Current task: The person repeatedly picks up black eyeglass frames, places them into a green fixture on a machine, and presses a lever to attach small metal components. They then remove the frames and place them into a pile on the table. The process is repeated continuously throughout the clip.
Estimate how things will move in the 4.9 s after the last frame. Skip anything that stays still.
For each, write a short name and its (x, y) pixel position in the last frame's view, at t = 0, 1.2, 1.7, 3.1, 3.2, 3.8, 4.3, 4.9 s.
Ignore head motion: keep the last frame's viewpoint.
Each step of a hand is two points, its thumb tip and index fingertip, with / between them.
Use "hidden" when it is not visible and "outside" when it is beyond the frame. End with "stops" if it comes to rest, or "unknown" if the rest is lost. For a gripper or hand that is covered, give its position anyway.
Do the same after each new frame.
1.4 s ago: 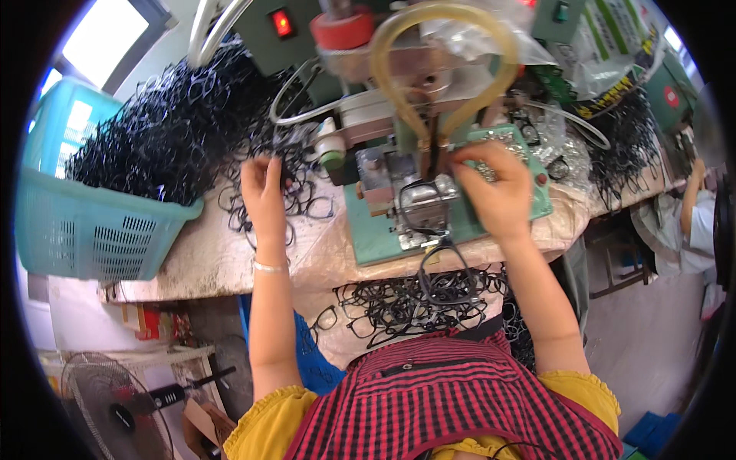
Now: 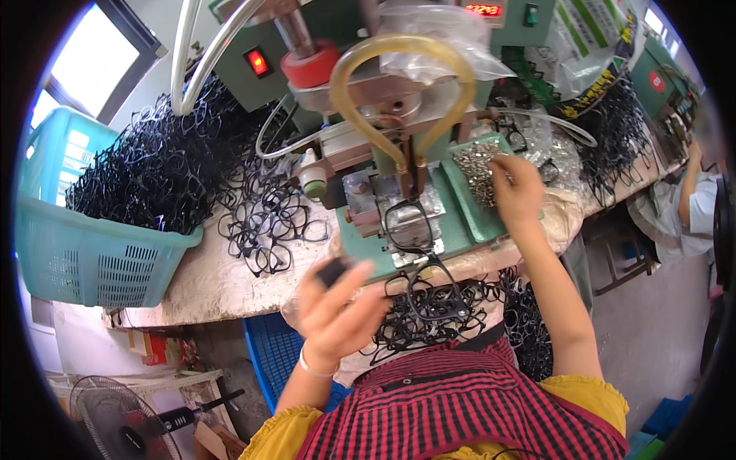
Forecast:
black eyeglass frame: hidden (321, 245) (241, 213) (423, 256) (423, 256) (423, 256) (423, 256) hidden
black eyeglass frame: hidden hidden hidden hidden hidden (287, 237) (308, 240) (279, 226)
left hand: (369, 297)/(362, 281) (301, 226)/(311, 228) (234, 191)/(260, 180) (265, 200)/(259, 203) (250, 206)/(248, 214) (276, 225)/(278, 225) (312, 254)/(312, 248) (263, 220)/(275, 197)
right hand: (496, 170)/(497, 164) (432, 184)/(444, 153) (419, 202)/(432, 157) (500, 177)/(500, 170) (536, 207)/(537, 199) (430, 186)/(438, 156) (482, 176)/(484, 169) (488, 165)/(485, 156)

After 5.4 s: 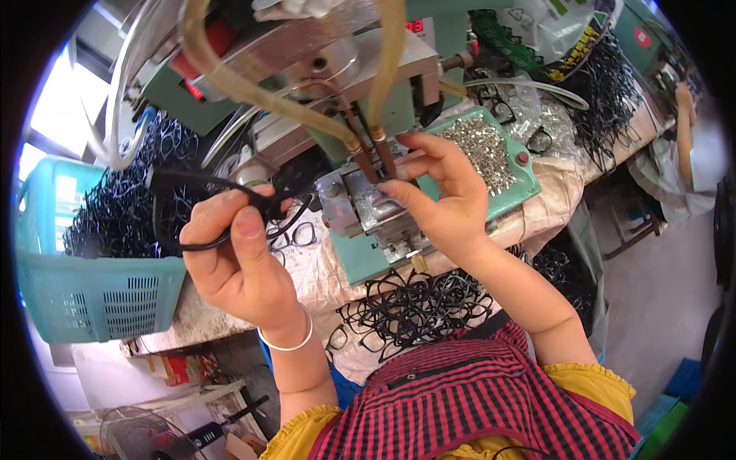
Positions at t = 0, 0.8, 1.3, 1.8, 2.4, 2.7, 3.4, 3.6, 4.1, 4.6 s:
black eyeglass frame: (230, 207) (416, 249) (381, 302) stops
black eyeglass frame: hidden hidden hidden hidden hidden hidden (266, 250) (268, 266) (259, 200) (389, 249)
pile of black eyeglass frames: (412, 310) (412, 310) (412, 310) (485, 317) hidden hidden hidden hidden hidden hidden
left hand: (234, 210)/(230, 196) (419, 269)/(421, 253) (365, 316)/(353, 300) (535, 348)/(541, 312) (485, 308)/(486, 277) (455, 285)/(453, 259) (267, 232)/(267, 236) (220, 249)/(226, 246) (234, 222)/(228, 219) (398, 265)/(413, 252)
right hand: (389, 183)/(403, 136) (513, 133)/(516, 111) (508, 161)/(510, 153) (501, 166)/(497, 154) (506, 176)/(506, 165) (480, 177)/(477, 165) (394, 184)/(399, 146) (399, 184)/(405, 143) (399, 201)/(402, 152) (492, 177)/(498, 172)

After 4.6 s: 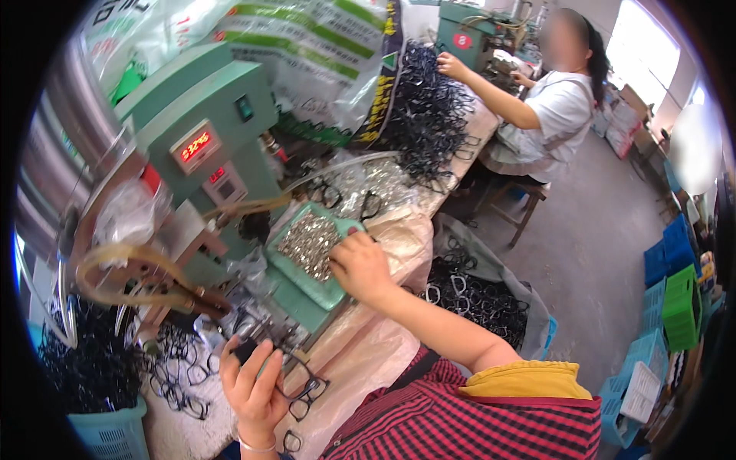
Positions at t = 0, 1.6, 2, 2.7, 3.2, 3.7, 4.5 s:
black eyeglass frame: (270, 359) (312, 406) stops
black eyeglass frame: hidden hidden hidden (197, 380) (190, 391) (263, 357) (265, 366)
left hand: (277, 369)/(279, 356) (189, 372)/(187, 382) (201, 373)/(199, 378) (181, 366)/(184, 364) (210, 384)/(211, 388) (276, 367)/(275, 358) (190, 379)/(188, 373)
right hand: (334, 262)/(337, 256) (307, 248)/(305, 242) (299, 253)/(295, 247) (254, 299)/(247, 259) (273, 319)/(256, 280) (313, 251)/(317, 247) (301, 250)/(296, 243)

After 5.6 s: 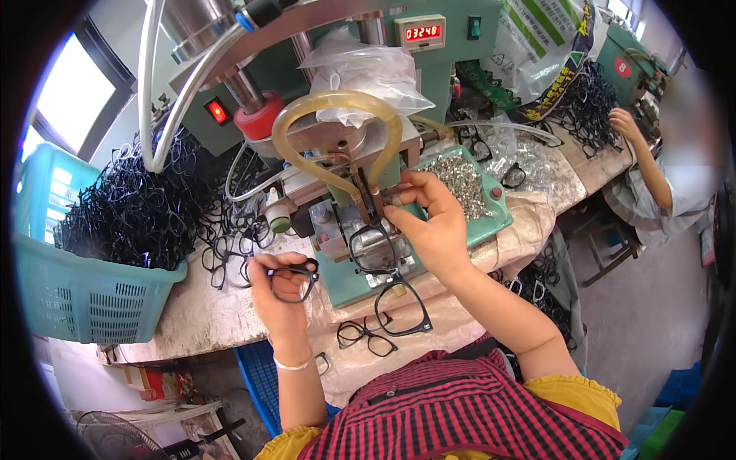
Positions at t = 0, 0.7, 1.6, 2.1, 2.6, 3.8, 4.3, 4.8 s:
black eyeglass frame: (284, 278) (390, 277) (392, 287) (392, 287) (392, 287) hidden hidden hidden
black eyeglass frame: hidden hidden hidden hidden (264, 271) (388, 277) stops
left hand: (247, 264)/(275, 267) (393, 252)/(403, 270) (227, 245)/(224, 236) (229, 236)/(218, 228) (259, 270)/(254, 259) (398, 389)/(396, 391) (255, 251)/(245, 243) (227, 247)/(239, 250)
right hand: (389, 211)/(396, 178) (457, 202)/(459, 189) (431, 185)/(431, 179) (467, 220)/(467, 208) (387, 212)/(395, 179) (469, 195)/(467, 186) (445, 194)/(442, 183) (423, 220)/(417, 212)

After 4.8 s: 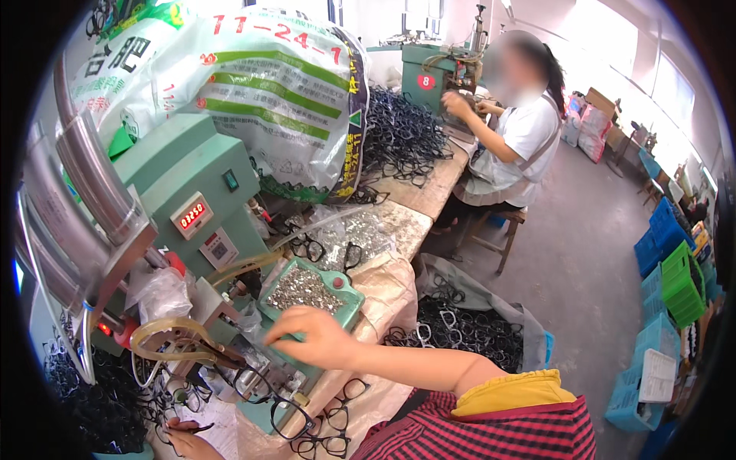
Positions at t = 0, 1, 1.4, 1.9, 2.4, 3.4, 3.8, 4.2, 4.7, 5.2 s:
black eyeglass frame: (184, 430) (261, 392) (265, 398) (276, 405) (276, 405) (276, 405) hidden hidden hidden hidden
black eyeglass frame: hidden hidden hidden hidden hidden (178, 432) (197, 420) (207, 433) (170, 401) (178, 404)
left hand: (167, 424)/(178, 423) (286, 398)/(279, 392) (280, 409)/(269, 400) (147, 399)/(138, 392) (199, 421)/(186, 424) (158, 444)/(172, 444) (213, 452)/(204, 442) (205, 416)/(208, 418) (143, 384)/(156, 378) (136, 400)/(153, 403)
right hand: (279, 344)/(272, 340) (309, 276)/(302, 268) (315, 286)/(313, 278) (316, 314)/(320, 311) (296, 303)/(293, 298) (243, 360)/(232, 325) (252, 346)/(237, 326) (304, 296)/(305, 292) (296, 302)/(293, 299) (242, 358)/(234, 327)

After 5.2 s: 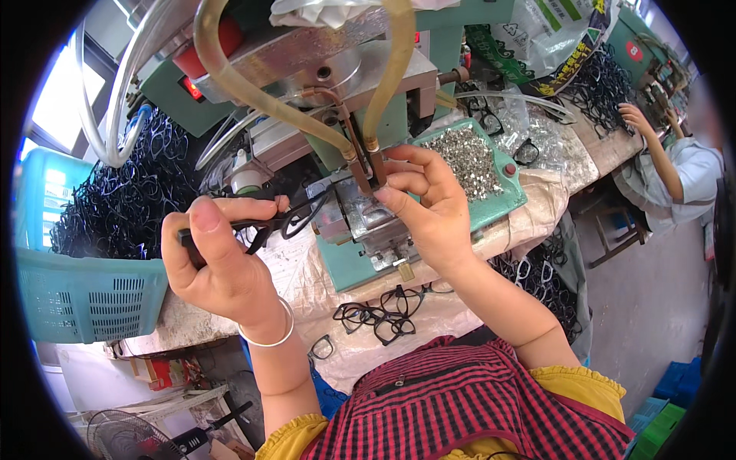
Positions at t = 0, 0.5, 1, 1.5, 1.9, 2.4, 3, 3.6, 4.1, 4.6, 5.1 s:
black eyeglass frame: (262, 224) (313, 347) (388, 309) (492, 332) (460, 319) (526, 290) (543, 253) (511, 293) (548, 269) (562, 252) (550, 248)
small bunch of black eyeglass frames: (385, 313) (385, 313) (412, 309) (536, 304) hidden hidden hidden hidden hidden hidden hidden
grey cloth crate liner: (578, 279) (578, 279) (578, 279) (578, 279) (578, 279) (578, 279) (585, 263) (563, 279) (560, 269) (589, 267) (587, 271)
left hand: (192, 202)/(222, 211) (335, 350)/(330, 345) (408, 322)/(400, 320) (506, 337)/(493, 334) (472, 322)/(463, 322) (536, 294)/(530, 291) (545, 224)/(549, 246) (523, 267)/(526, 267) (548, 229)/(554, 235) (554, 212)/(560, 219) (538, 209)/(545, 218)
right hand: (382, 195)/(392, 153) (476, 291)/(457, 260) (434, 307)/(431, 281) (536, 315)/(542, 296) (510, 321)/(510, 304) (546, 266)/(544, 261) (557, 218)/(554, 216) (554, 264)/(548, 284) (603, 288)/(599, 285) (518, 271)/(536, 261) (520, 277)/(526, 268)

